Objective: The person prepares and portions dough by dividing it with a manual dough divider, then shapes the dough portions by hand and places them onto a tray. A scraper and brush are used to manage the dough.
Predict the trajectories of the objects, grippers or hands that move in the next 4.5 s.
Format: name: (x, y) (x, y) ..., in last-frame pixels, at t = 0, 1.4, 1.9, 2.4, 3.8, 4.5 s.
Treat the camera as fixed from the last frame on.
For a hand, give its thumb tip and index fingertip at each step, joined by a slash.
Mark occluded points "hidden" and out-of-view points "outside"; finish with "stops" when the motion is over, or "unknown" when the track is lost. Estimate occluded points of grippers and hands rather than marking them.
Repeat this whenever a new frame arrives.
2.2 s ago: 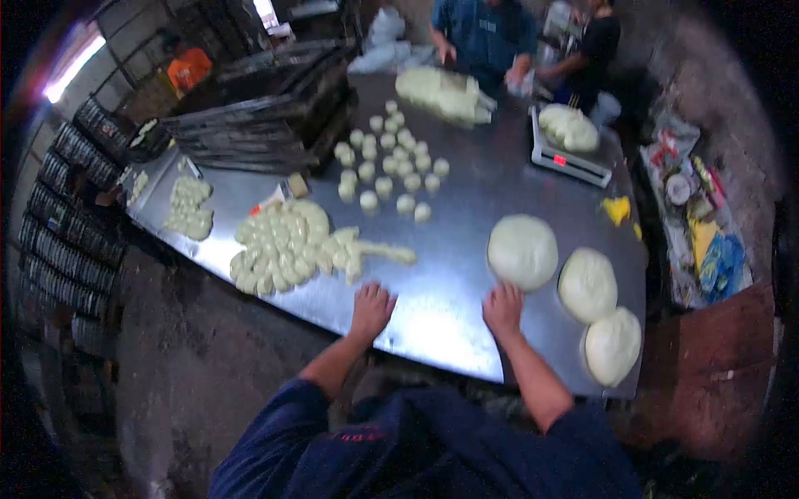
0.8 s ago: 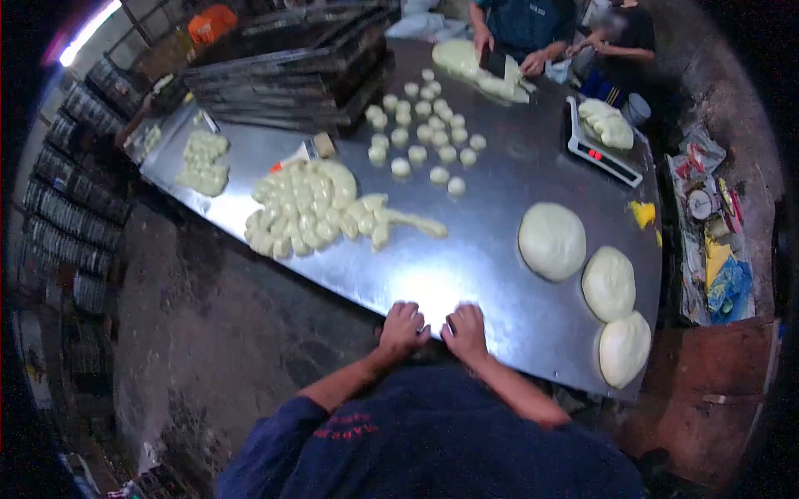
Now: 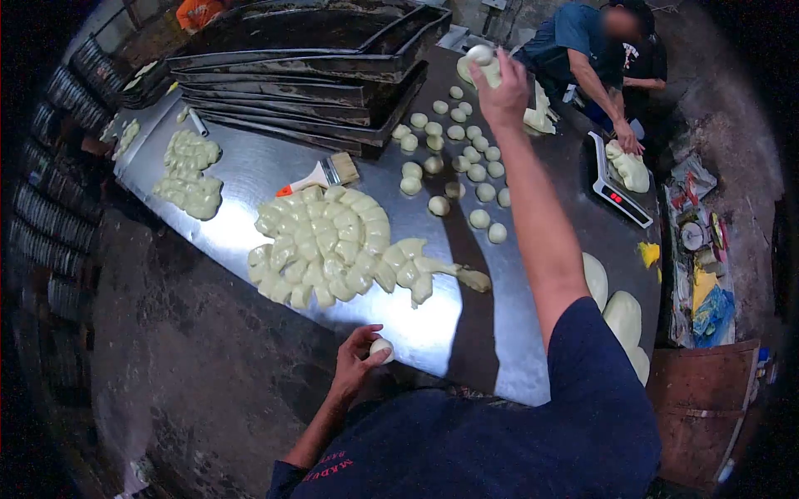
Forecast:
left hand: (388, 353)/(380, 329) (333, 471)/(332, 475) (263, 467)/(268, 468) (221, 435)/(226, 435) (153, 162)/(156, 168) (143, 167)/(151, 161)
right hand: (480, 69)/(504, 54) (388, 322)/(385, 314) (242, 367)/(237, 360) (233, 337)/(232, 332) (158, 179)/(162, 175) (170, 145)/(173, 134)

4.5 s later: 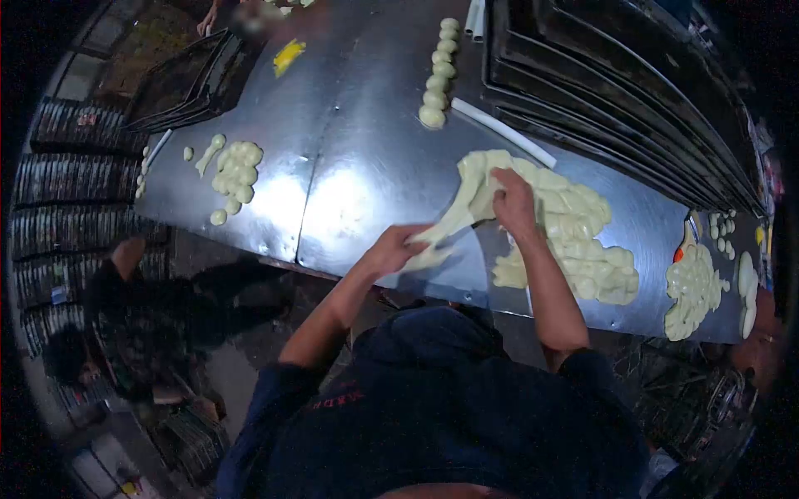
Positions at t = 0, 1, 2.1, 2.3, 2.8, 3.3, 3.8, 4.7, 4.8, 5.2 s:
two-lobed dough clump: (472, 181) (354, 23) stops
lumpy dough clump: hidden (270, 270) outside outside stops
small dough ball: hidden hidden hidden hidden (369, 171) (400, 184) (427, 196) outside (331, 3) (331, 3)
small dough ball: hidden hidden (304, 228) (303, 230) (258, 155) hidden hidden (332, 222) (317, 164) (314, 51)
left hand: (428, 244)/(433, 223) (230, 247)/(243, 229) (269, 224)/(264, 212) (264, 223)/(250, 222) (208, 176)/(204, 160) (293, 189)/(289, 190) (277, 210)/(273, 203) (280, 217)/(278, 200) (253, 165)/(244, 142) (422, 127)/(408, 137)
right hand: (495, 189)/(488, 164) (331, 82)/(338, 68) outside (317, 65)/(324, 53) (277, 171)/(293, 177) (347, 176)/(346, 168) (376, 191)/(377, 186) (267, 2)/outside (262, 53)/(267, 15) (452, 226)/(466, 209)

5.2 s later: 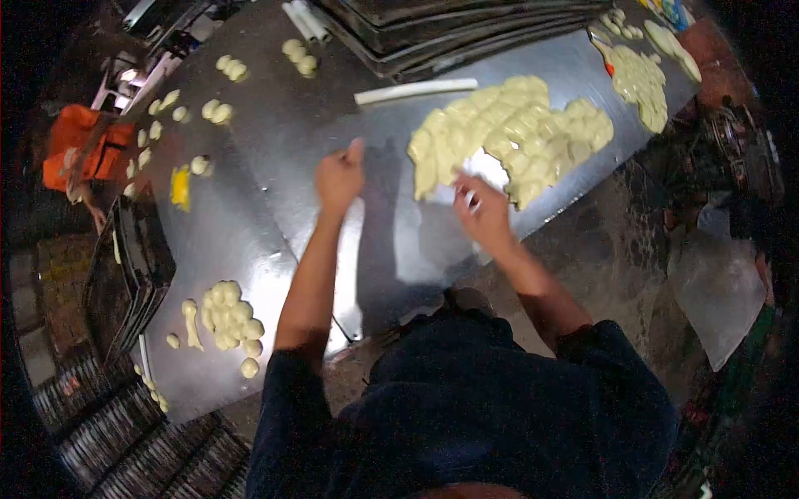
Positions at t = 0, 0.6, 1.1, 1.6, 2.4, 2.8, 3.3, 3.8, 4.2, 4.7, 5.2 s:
small dough ball: hidden (419, 146) (380, 218) (383, 183) (368, 209) (394, 220) (162, 63) (196, 109) stops
small dough ball: hidden (322, 267) (269, 320) hidden hidden (321, 305) (362, 315) (195, 173) stops
left hand: (358, 142)/(350, 162) (321, 259)/(324, 253) (251, 338)/(248, 357) (274, 301)/(269, 303) (300, 308)/(299, 309) (313, 320)/(305, 318) (350, 340)/(341, 326) (230, 210)/(213, 197) (443, 143)/(436, 135) (284, 338)/(276, 335) (279, 298)/(276, 301)
right hand: (457, 197)/(455, 174) (438, 185)/(430, 156) (345, 259)/(341, 255) (351, 197)/(346, 186) (359, 248)/(354, 237) (376, 272)/(374, 267) (79, 201)/(53, 169) (417, 242)/(413, 208) (438, 149)/(436, 106) (390, 255)/(386, 258) (387, 183)/(383, 174)

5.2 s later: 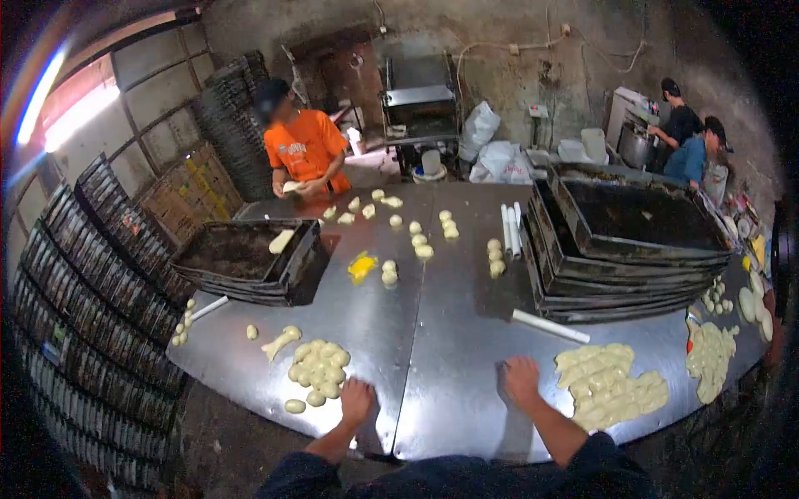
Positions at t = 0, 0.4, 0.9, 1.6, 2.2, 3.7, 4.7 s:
small dough ball: hidden hidden (502, 404) (495, 424) (377, 249) stops
small dough ball: (361, 413) (371, 416) (384, 418) (396, 432) (335, 356) (368, 324) (368, 324)
small dough ball: hidden hidden hidden hidden hidden (539, 452) (487, 426)
small dough ball: hidden hidden hidden hidden hidden (387, 409) (391, 429)
left hand: (372, 388)/(367, 388) (381, 389)/(376, 391) (388, 416)/(385, 416) (397, 428)/(394, 422) (348, 358)/(349, 353) (374, 412)/(371, 405) (397, 427)/(393, 422)
right hand: (505, 373)/(506, 366) (504, 370)/(507, 365) (496, 403)/(499, 401) (477, 420)/(479, 416) (378, 307)/(386, 302) (536, 450)/(544, 442) (481, 425)/(483, 419)

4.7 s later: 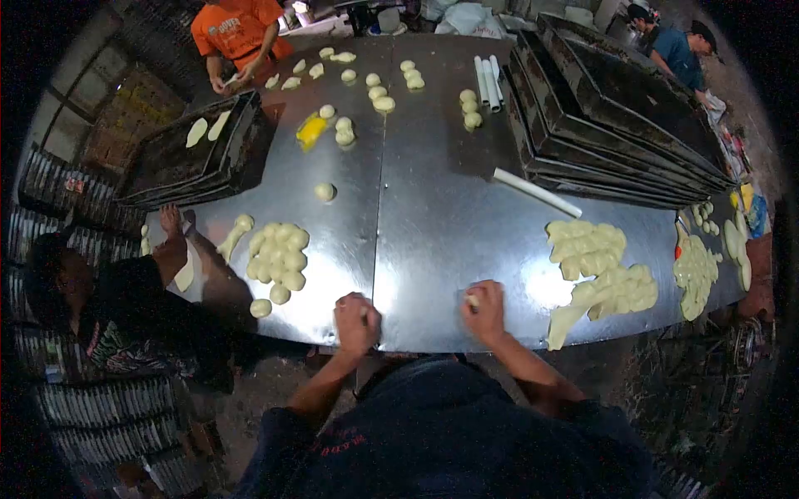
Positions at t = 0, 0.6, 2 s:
small dough ball: (472, 301) (427, 238) (433, 137)
small dough ball: (366, 317) (386, 316) (400, 200)
stretched dough strip: (562, 324) (562, 324) (609, 318)
left hand: (373, 309)/(368, 304) (393, 321)/(398, 309) (579, 296)/(595, 289)
right hand: (467, 300)/(469, 294) (425, 251)/(425, 231) (548, 328)/(555, 326)

